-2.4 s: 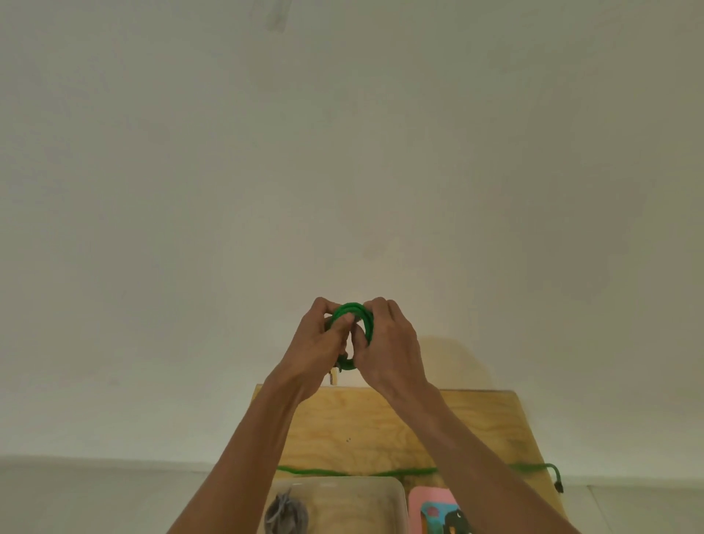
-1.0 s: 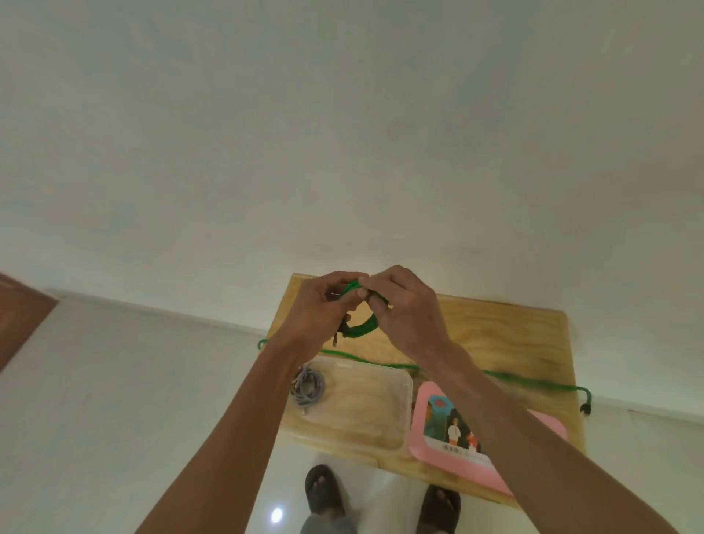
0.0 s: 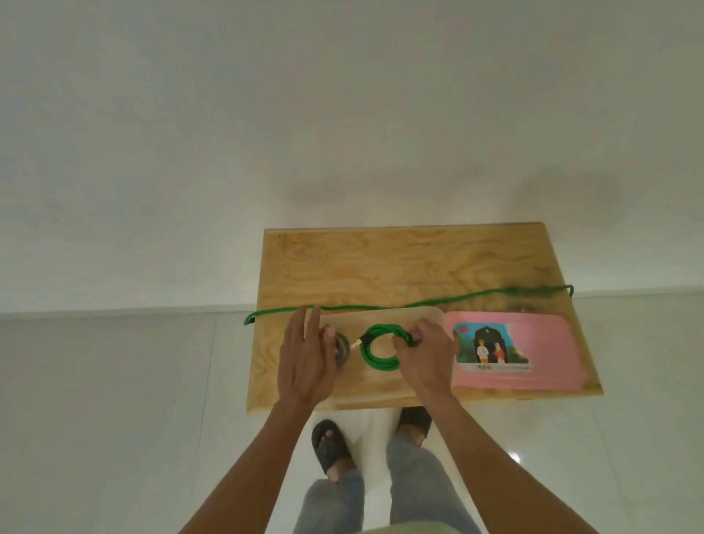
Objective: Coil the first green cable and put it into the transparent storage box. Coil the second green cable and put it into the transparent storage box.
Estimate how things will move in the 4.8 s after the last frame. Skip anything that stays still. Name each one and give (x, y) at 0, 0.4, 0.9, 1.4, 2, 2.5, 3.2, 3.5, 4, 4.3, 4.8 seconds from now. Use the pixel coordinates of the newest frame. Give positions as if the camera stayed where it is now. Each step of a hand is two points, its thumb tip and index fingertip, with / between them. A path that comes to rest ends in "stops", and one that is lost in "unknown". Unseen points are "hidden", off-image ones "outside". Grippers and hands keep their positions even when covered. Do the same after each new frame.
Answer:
green cable: (385, 347) (377, 347) (368, 345) (364, 346) (368, 344) (368, 344) (368, 344) (368, 344) (368, 344) (368, 344) hidden
green cable: (412, 305) (412, 305) (412, 305) (412, 305) (412, 305) (405, 317) (382, 172) (390, 99) (408, 127) (456, 64) (478, 54)
left hand: (329, 330)/(315, 309) (334, 341)/(315, 315) (334, 341)/(315, 314) (332, 337)/(314, 309) (352, 283)/(353, 278) (346, 304)/(342, 296) (318, 178)/(320, 178) (331, 111)/(335, 111) (418, 36)/(407, 43) (443, 178)/(436, 185) (540, 14)/(564, 56)
right hand: (394, 339)/(402, 336) (388, 344)/(394, 343) (376, 339)/(387, 336) (372, 331)/(390, 319) (461, 286)/(452, 282) (475, 295)/(458, 293) (462, 192)/(456, 184) (431, 189)/(461, 138) (399, 181)/(391, 182) (471, 56)/(464, 63) outside

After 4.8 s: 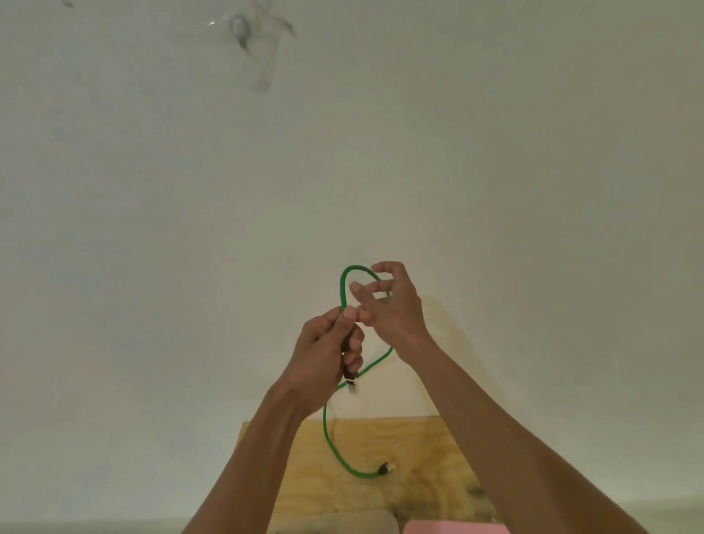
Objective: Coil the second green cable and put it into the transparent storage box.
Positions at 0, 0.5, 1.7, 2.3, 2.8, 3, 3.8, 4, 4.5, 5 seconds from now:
green cable: (365, 308) (356, 299) (344, 305) (360, 281) (366, 291) (351, 275) (356, 299) (365, 303) (364, 271) (351, 311)
left hand: (352, 311)/(372, 326) (356, 260)/(374, 263) (334, 249)/(348, 250) (346, 262)/(363, 313) (373, 251)/(384, 271) (354, 230)/(367, 245) (358, 264)/(375, 314) (377, 268)/(389, 304) (370, 228)/(390, 251) (355, 279)/(358, 325)
right hand: (354, 284)/(371, 272) (342, 307)/(333, 308) (343, 306)/(332, 299) (354, 283)/(353, 273) (365, 292)/(358, 288) (356, 306)/(347, 308) (361, 281)/(367, 267) (369, 265)/(371, 258) (360, 299)/(354, 317) (362, 308)/(360, 299)

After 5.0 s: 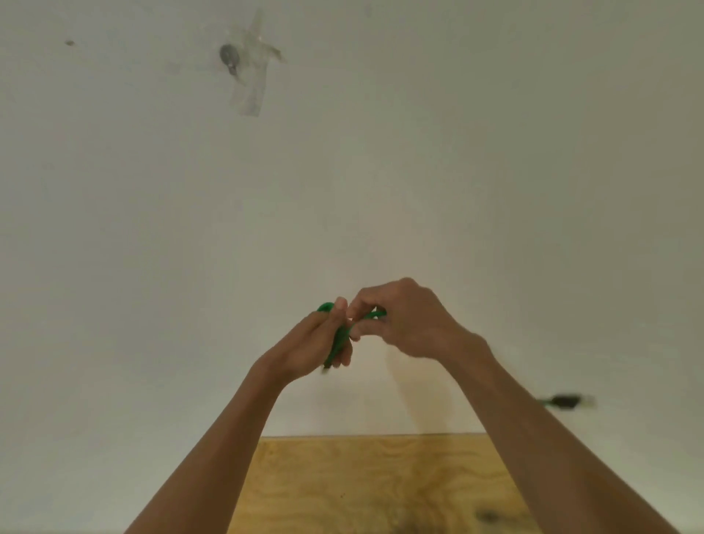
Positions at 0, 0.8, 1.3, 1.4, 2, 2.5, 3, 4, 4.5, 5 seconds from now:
green cable: (341, 333) (362, 327) (322, 307) (323, 316) (334, 326) (335, 324) (342, 324) (316, 321) (316, 328) (336, 331)
left hand: (346, 299)/(351, 346) (365, 280)/(392, 321) (345, 292)/(350, 317) (352, 313)/(342, 347) (329, 281)/(342, 348) (342, 272)/(351, 331) (321, 277)/(338, 323) (295, 277)/(312, 311) (294, 283)/(315, 316) (313, 288)/(331, 324)
right hand: (352, 329)/(350, 320) (360, 331)/(360, 348) (347, 358)/(343, 353) (350, 341)/(353, 339) (345, 303)/(348, 313) (341, 286)/(347, 296) (339, 296)/(348, 300) (318, 318)/(329, 309) (316, 326)/(326, 317) (329, 328)/(335, 319)

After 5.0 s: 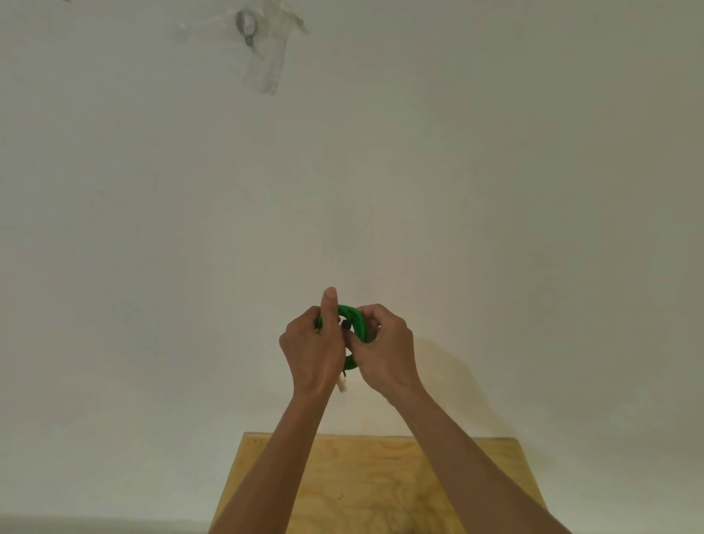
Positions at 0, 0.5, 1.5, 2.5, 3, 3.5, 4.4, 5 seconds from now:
green cable: (349, 334) (351, 347) (326, 385) (320, 409) (326, 462) outside outside outside
left hand: (326, 286)/(343, 325) (353, 310)/(354, 330) (331, 341)/(332, 368) (283, 369)/(307, 393) (308, 428)/(315, 442) (304, 491)/(321, 506) outside outside
right hand: (341, 329)/(347, 320) (350, 343)/(338, 328) (351, 386)/(339, 371) (325, 406)/(338, 378) (329, 462)/(332, 434) (352, 523)/(353, 500) outside outside

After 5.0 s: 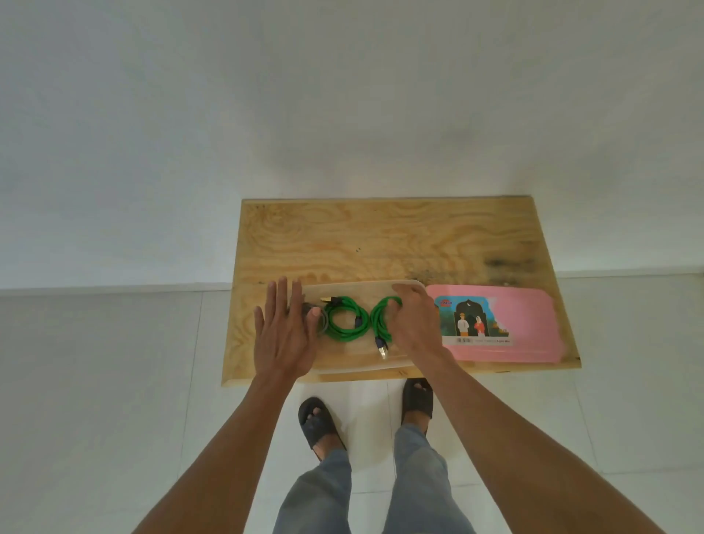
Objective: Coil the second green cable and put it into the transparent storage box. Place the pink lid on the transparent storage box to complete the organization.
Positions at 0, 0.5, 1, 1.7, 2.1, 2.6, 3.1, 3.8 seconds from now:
pink lid with picture sticker: (495, 324) (495, 324) (495, 324) (504, 309) (528, 298) (470, 259) (355, 315) (354, 325)
left hand: (313, 307)/(293, 280) (362, 262)/(338, 231) (499, 283)/(471, 253) (492, 312)/(443, 286) (517, 303)/(473, 273) (454, 251)/(387, 219) (340, 312)/(285, 287) (343, 328)/(290, 295)
right hand: (396, 299)/(396, 284) (437, 265)/(441, 244) (567, 277)/(573, 253) (537, 315)/(551, 289) (557, 300)/(576, 275) (506, 249)/(527, 221) (397, 301)/(422, 271) (396, 325)/(422, 292)

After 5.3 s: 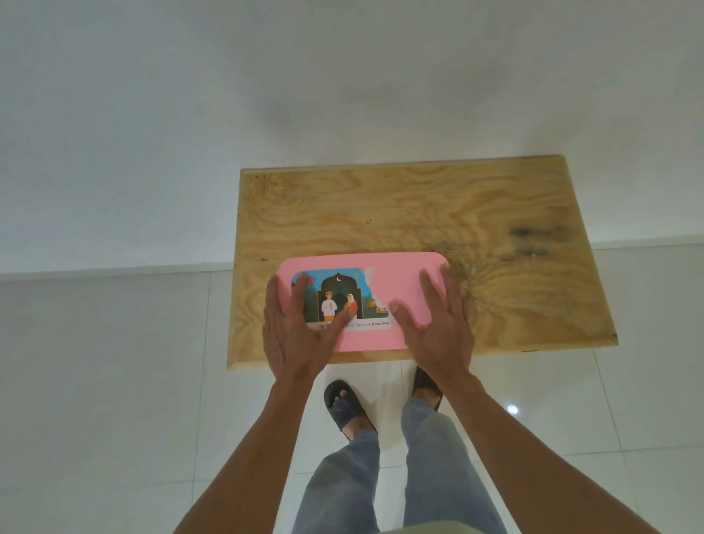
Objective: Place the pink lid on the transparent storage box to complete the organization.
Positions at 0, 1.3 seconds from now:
pink lid with picture sticker: (364, 302) (362, 170)
transparent storage box: (364, 313) (362, 186)
left hand: (351, 306)/(300, 274) (341, 168)/(305, 149)
right hand: (397, 303)/(425, 272) (393, 166)/(414, 148)

